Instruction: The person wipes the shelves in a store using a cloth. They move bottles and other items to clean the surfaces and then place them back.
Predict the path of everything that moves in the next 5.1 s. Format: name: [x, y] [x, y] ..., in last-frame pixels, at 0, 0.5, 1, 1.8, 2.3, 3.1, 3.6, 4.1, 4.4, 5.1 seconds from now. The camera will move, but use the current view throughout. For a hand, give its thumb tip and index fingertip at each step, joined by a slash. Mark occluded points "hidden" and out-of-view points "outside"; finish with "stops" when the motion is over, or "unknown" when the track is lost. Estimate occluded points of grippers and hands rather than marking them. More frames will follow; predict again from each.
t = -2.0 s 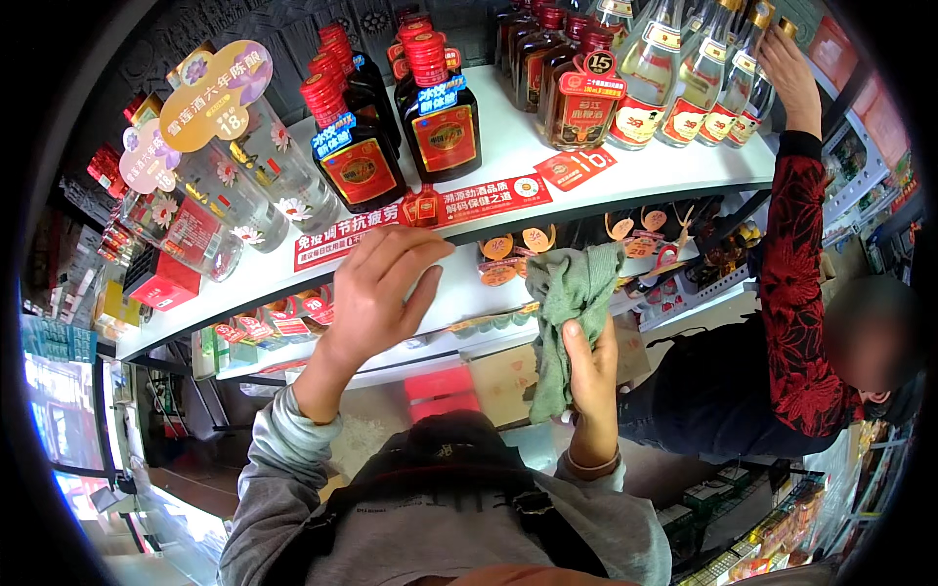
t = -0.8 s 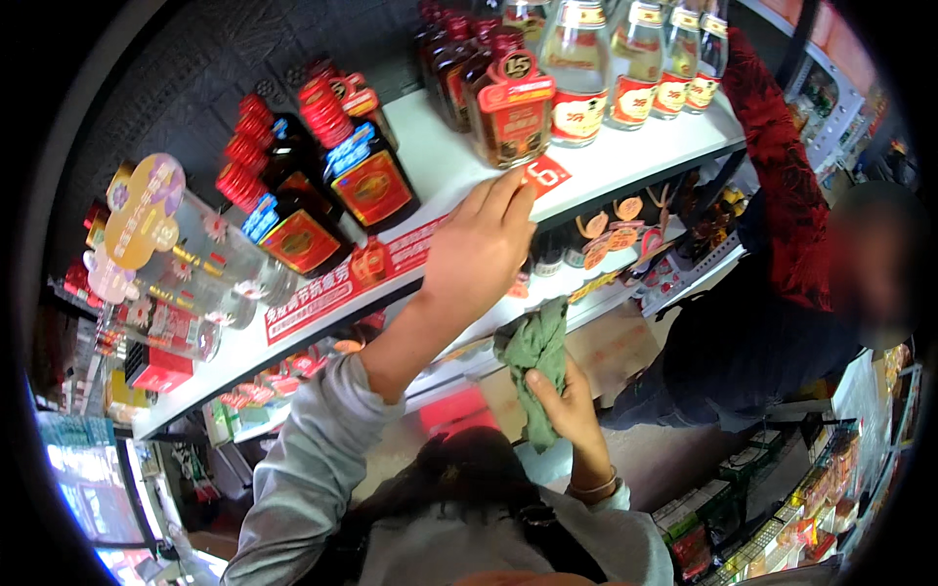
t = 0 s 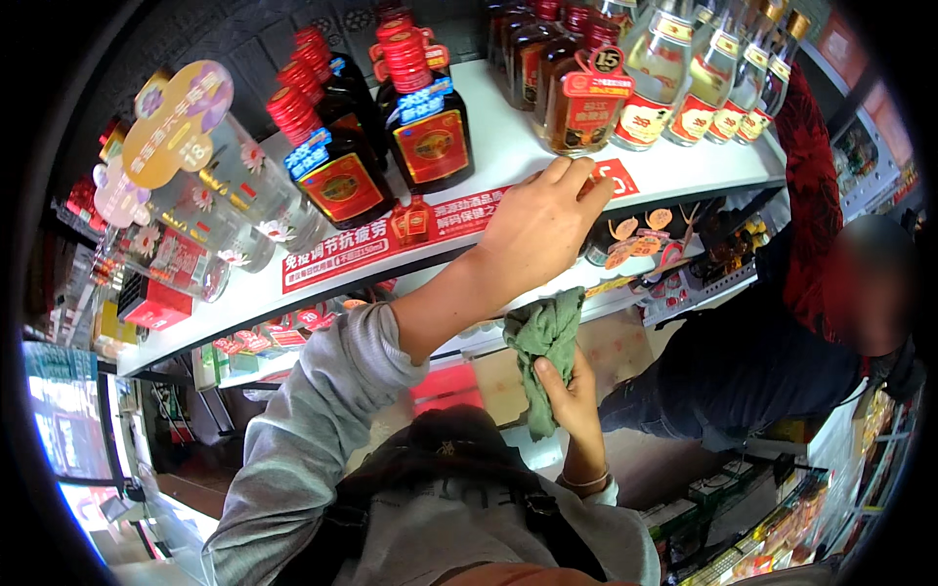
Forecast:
green cloth: [544, 340] [609, 304] [447, 326] [447, 360] [571, 285] [538, 158] [636, 189] [544, 248] [519, 204] [507, 173]
red price card marked 16: [608, 180] [580, 187] [580, 187] [650, 164] stops
left hand: [574, 220]/[601, 185] [484, 264]/[505, 230] [431, 333]/[434, 270] [422, 351]/[436, 296] [496, 333]/[504, 256] [475, 267]/[490, 227] [476, 274]/[489, 227] [474, 284]/[491, 230] [469, 295]/[487, 235] [465, 246]/[461, 196]
right hand: [537, 363]/[539, 338] [598, 346]/[612, 303] [508, 346]/[516, 284] [658, 187]/[656, 175] [583, 289]/[597, 220] [567, 183]/[549, 167] [671, 166]/[644, 124] [517, 185]/[507, 159] [493, 137]/[493, 129] [469, 87]/[467, 78]

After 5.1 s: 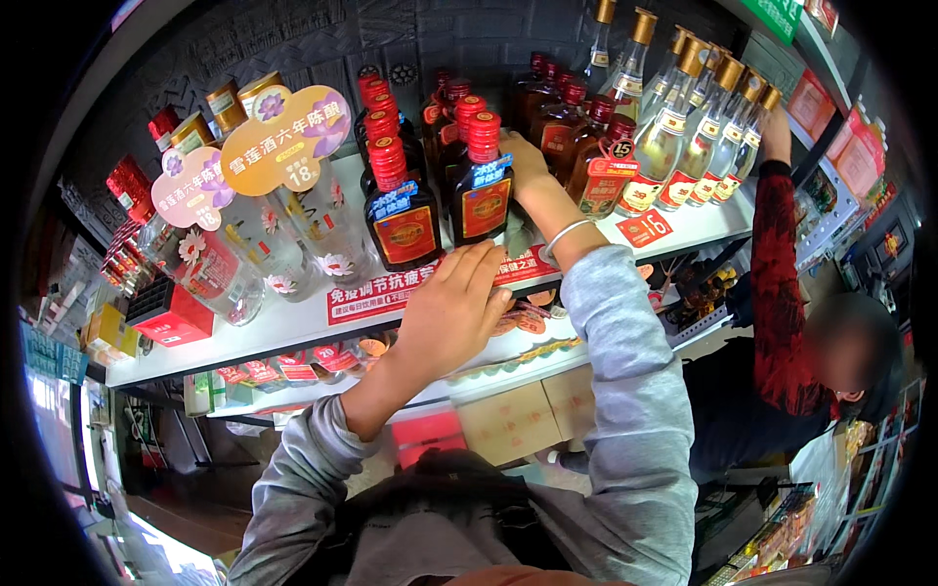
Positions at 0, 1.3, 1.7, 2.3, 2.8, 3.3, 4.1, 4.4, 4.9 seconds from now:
green cloth: [517, 231] [527, 239] [571, 286] [459, 366] [428, 336] [428, 328] stops
amber liquor bottle with red 15 tag: [602, 173] [602, 173] [602, 173] [602, 173] [601, 173] [581, 168] [547, 187] stops
amber liquor bottle with red cap: [580, 144] [580, 144] [580, 144] [580, 144] [580, 144] [580, 144] [580, 144] [593, 138] [539, 144]
left hand: [501, 293]/[502, 251] [492, 281]/[494, 254] [493, 280]/[495, 254] [420, 340]/[430, 296] [398, 308]/[400, 273] [400, 303]/[400, 269] stops
right hand: [491, 152]/[488, 143] [498, 188]/[487, 179] [556, 234]/[532, 227] [592, 231]/[595, 207] [574, 194]/[639, 176] [549, 193]/[616, 180] [628, 126]/[638, 121] [595, 99]/[615, 111] [548, 106]/[564, 109]

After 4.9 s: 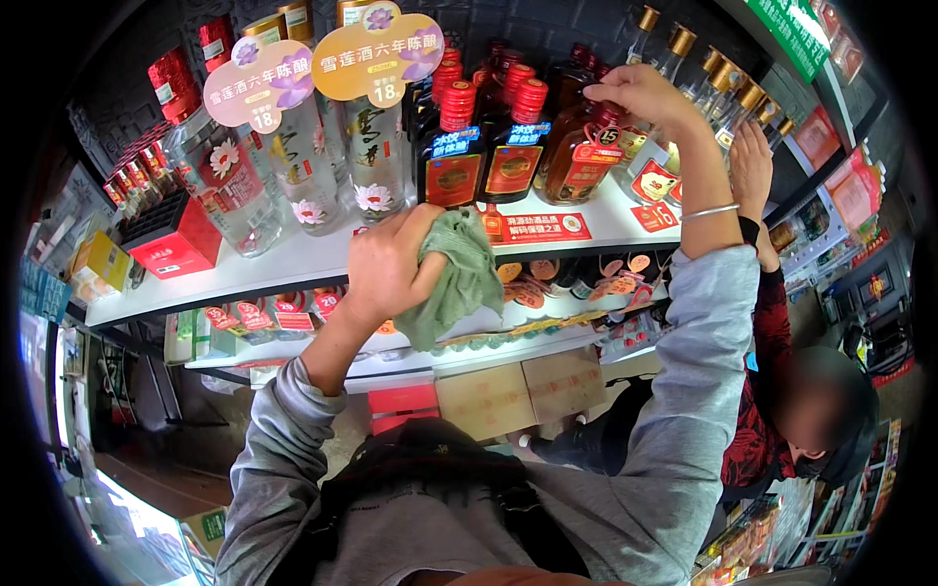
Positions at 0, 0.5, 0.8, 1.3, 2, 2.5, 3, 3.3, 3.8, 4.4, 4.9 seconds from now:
amber liquor bottle with red cap: [595, 113] [595, 113] [595, 113] [595, 113] [603, 95] [562, 104] stops
amber liquor bottle with red cap: [589, 91] [589, 91] [589, 91] [589, 91] [589, 91] [589, 91] [589, 91] [592, 79] [553, 80] stops
right hand: [588, 92]/[599, 97] [579, 93]/[597, 99] [577, 94]/[597, 99] [606, 50]/[620, 71] [592, 77]/[619, 94] [557, 73]/[578, 82] [603, 40]/[623, 53] [589, 63]/[616, 74] [560, 62]/[579, 67] [552, 51]/[573, 60] [586, 47]/[601, 52]

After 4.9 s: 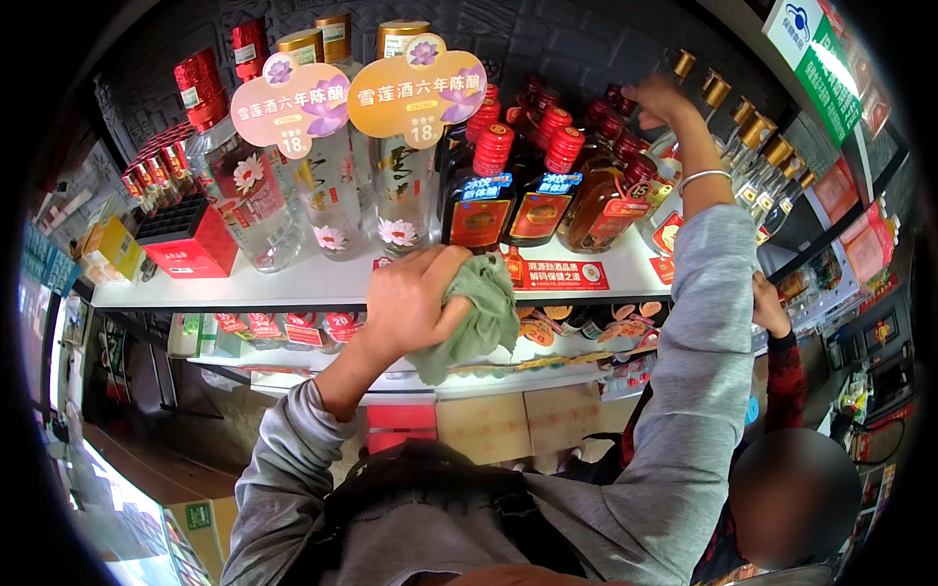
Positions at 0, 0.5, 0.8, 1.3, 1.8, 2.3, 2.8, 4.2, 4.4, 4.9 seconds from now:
amber liquor bottle with red cap: [619, 111] [610, 107] [588, 107] [584, 107] stops
amber liquor bottle with red cap: [605, 97] hidden hidden hidden [614, 101] [595, 95] [576, 91] stops
right hand: [624, 88]/[637, 94] [603, 90]/[614, 99] [587, 89]/[596, 96] [581, 88]/[595, 93] [613, 80]/[623, 85] [597, 86]/[604, 86] [577, 80]/[585, 82] stops

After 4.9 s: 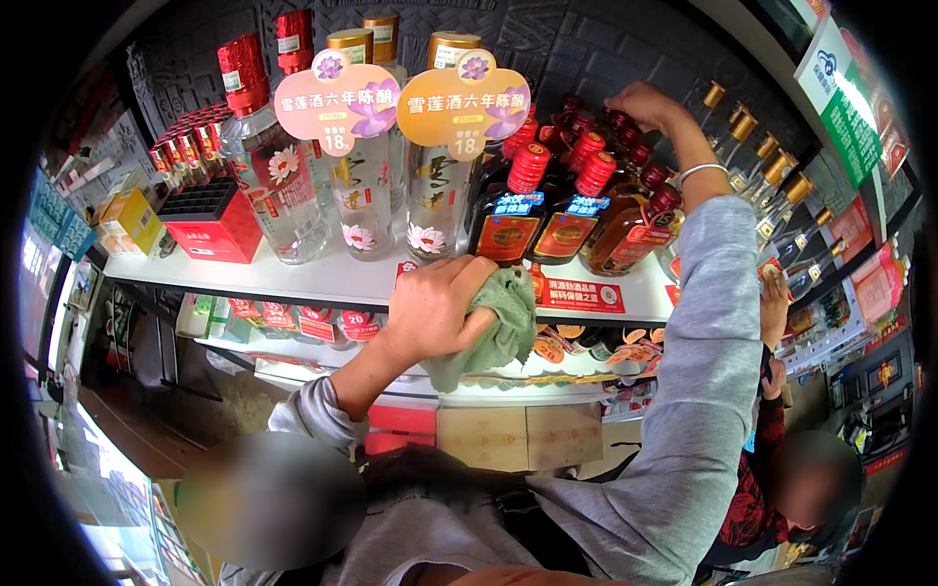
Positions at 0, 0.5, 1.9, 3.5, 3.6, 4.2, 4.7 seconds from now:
green cloth: [498, 322] [495, 322] [588, 348] [238, 455] [237, 456] [223, 457] [205, 403]
left hand: [485, 305]/[488, 273] [480, 302]/[484, 273] [464, 456]/[480, 447] [230, 435]/[247, 436] [229, 435]/[245, 436] [217, 440]/[227, 438] [198, 381]/[207, 377]
right hand: [605, 102]/[618, 110] [624, 81]/[631, 97] [598, 339]/[617, 320] [255, 503]/[262, 492] [253, 503]/[260, 492] [243, 431]/[247, 420] [226, 336]/[230, 349]

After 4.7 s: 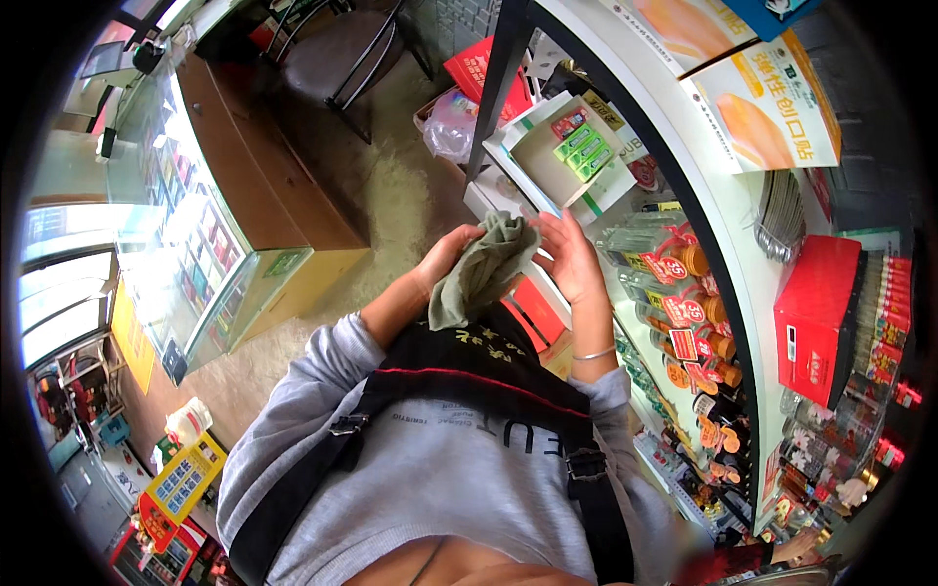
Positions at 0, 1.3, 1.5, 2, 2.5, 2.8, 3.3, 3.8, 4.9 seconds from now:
green cloth: [481, 270] [385, 302] [354, 320] [322, 331] [367, 271] [438, 253] [423, 218] [434, 204] [426, 190]
cardboard tray of green gum packs: [566, 152] [378, 220] [255, 266] [207, 265] [203, 254] [203, 254] [203, 254] hidden hidden
stack of flat white razor boxes: [575, 190] [575, 190] [575, 190] [575, 190] [575, 190] [563, 151] [572, 151] [574, 171] [567, 156]
left hand: [488, 231]/[511, 242] [385, 261]/[405, 273] [343, 271]/[360, 279] [306, 310]/[323, 304] [363, 250]/[384, 255] [431, 230]/[454, 242] [421, 195]/[440, 205] [435, 181]/[455, 196] [433, 167]/[450, 183]
right hand: [570, 213]/[547, 214] [435, 271]/[428, 267] [321, 282]/[319, 286] [233, 271]/[247, 282] [518, 226]/[551, 200] [550, 195]/[603, 135] [555, 189]/[603, 140] [584, 230]/[602, 227] [569, 185]/[595, 189]

